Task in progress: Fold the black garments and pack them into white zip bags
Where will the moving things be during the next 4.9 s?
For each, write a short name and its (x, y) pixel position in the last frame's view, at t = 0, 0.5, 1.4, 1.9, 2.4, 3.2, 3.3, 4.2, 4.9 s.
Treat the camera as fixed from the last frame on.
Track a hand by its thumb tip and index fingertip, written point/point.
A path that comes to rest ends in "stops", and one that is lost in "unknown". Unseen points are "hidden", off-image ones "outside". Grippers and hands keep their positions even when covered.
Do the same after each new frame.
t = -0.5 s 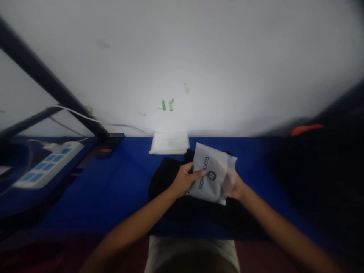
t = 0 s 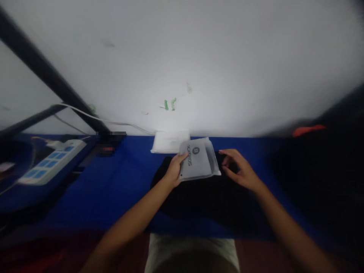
white zip bag: (198, 159) (198, 154) (201, 153) (201, 152) (200, 158) (208, 142) (208, 142) (211, 143) (211, 143)
left hand: (189, 154)/(191, 153) (186, 155)/(195, 154) (204, 168)/(199, 176) (192, 160)/(185, 169) (195, 167)/(189, 177) (213, 207)/(217, 182) (212, 207)/(216, 183) (165, 222)/(169, 218) (158, 187)/(161, 185)
right hand: (223, 167)/(220, 153) (214, 176)/(209, 167) (208, 175)/(200, 174) (228, 153)/(225, 150) (215, 165)/(212, 162) (215, 151)/(212, 147) (215, 152)/(214, 149) (250, 230)/(247, 232) (255, 191)/(254, 189)

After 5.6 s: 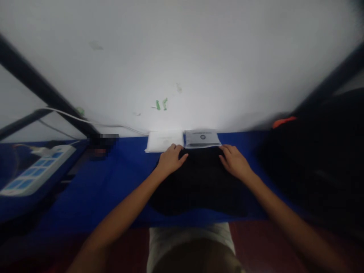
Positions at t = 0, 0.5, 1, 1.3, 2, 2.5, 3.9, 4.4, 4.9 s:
black garment: (202, 164) (202, 163) (203, 163) (206, 172) (189, 181) (198, 185) (207, 166) (197, 160) (199, 163)
left hand: (186, 155)/(182, 151) (184, 154)/(182, 152) (180, 156)/(183, 155) (180, 168)/(182, 167) (154, 183)/(150, 176) (178, 173)/(179, 168) (202, 157)/(199, 146) (178, 146)/(178, 145) (159, 148)/(162, 146)
right hand: (221, 156)/(219, 149) (221, 153)/(218, 150) (227, 153)/(223, 151) (239, 173)/(233, 172) (222, 180)/(222, 183) (190, 164)/(190, 174) (215, 179)/(203, 157) (207, 170)/(198, 157) (206, 171)/(202, 160)

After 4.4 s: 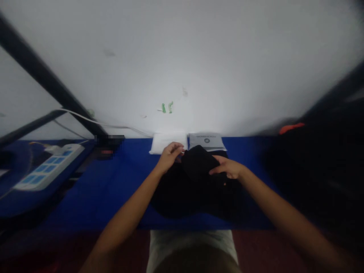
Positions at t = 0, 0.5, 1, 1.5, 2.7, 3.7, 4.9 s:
white zip bag: (168, 141) (171, 143) (167, 143) (179, 150) (191, 156) (188, 157) (190, 163)
black garment: (201, 163) (202, 167) (202, 166) (204, 163) (206, 172) (201, 171) hidden
left hand: (182, 148)/(182, 148) (164, 150)/(166, 148) (159, 157)/(161, 156) (185, 166)/(184, 166) (196, 181)/(190, 182) (190, 186)/(191, 182) (200, 186)/(201, 186)
right hand: (210, 174)/(202, 160) (210, 175)/(206, 164) (210, 177)/(205, 163) (212, 177)/(208, 161) (209, 170)/(205, 160) (200, 162)/(202, 160) (193, 160)/(192, 156)

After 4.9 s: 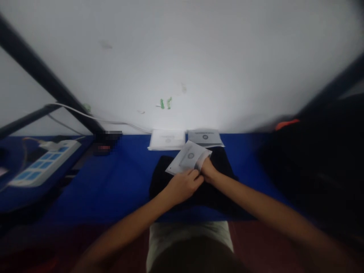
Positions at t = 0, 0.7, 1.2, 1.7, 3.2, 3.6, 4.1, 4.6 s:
white zip bag: (189, 158) (188, 158) (186, 157) (185, 157) (205, 136) stops
black garment: (202, 193) (202, 193) (202, 193) (202, 193) (202, 193) (202, 193) (202, 193) (198, 183)
left hand: (198, 181)/(199, 180) (187, 178)/(189, 179) (181, 177)/(185, 176) (178, 175)/(179, 179) (188, 192)/(191, 175) (188, 194)/(191, 176) (170, 215)/(174, 193) (158, 206)/(161, 179)
right hand: (191, 156)/(190, 152) (200, 169)/(202, 169) (194, 167)/(193, 167) (186, 180)/(184, 179) (202, 142)/(197, 129) unknown

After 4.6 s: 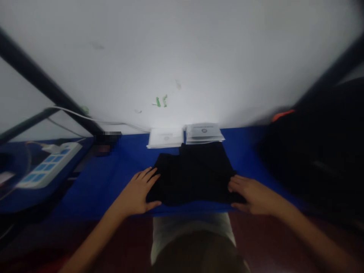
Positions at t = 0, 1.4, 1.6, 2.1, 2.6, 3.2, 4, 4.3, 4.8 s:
black garment: (195, 177) (196, 166) (196, 164) (200, 157) (198, 167) (187, 164) (208, 163) (209, 159) (195, 153)
left hand: (159, 202)/(161, 176) (168, 164)/(170, 163) (175, 160)/(172, 159) (183, 150)/(185, 147) (177, 183)/(182, 180) (158, 165)/(156, 161) (199, 166)/(192, 158) (207, 168)/(202, 152) (179, 140)/(178, 136)
right hand: (233, 203)/(231, 195) (222, 158)/(219, 157) (221, 157)/(219, 153) (222, 149)/(217, 146) (237, 178)/(229, 177) (212, 166)/(213, 170) (230, 167)/(227, 159) (221, 166)/(216, 147) (204, 164)/(195, 154)

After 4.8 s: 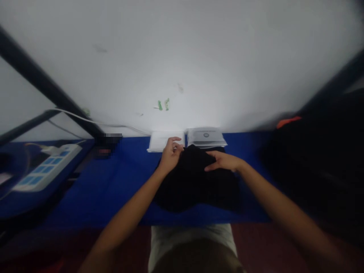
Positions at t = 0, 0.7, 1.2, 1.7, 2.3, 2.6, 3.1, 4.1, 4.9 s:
white zip bag: (165, 140) (168, 140) (170, 147) (168, 166) (187, 161) (185, 160) (184, 166) (183, 169) (179, 170)
black garment: (198, 162) (199, 165) (198, 164) (200, 168) (200, 178) (199, 175) hidden hidden hidden
left hand: (181, 145)/(180, 141) (161, 147)/(165, 145) (168, 158)/(167, 152) (187, 170)/(184, 173) (188, 190)/(186, 185) (188, 193)/(186, 187) (197, 191)/(195, 188) (194, 196)/(195, 193) (178, 190)/(184, 190)
right hand: (206, 171)/(196, 159) (205, 173)/(199, 164) (206, 169)/(202, 158) (201, 176)/(200, 166) (198, 174)/(195, 165) (198, 173)/(197, 166) (191, 167)/(192, 155) (189, 175)/(188, 173) (190, 193)/(186, 193)

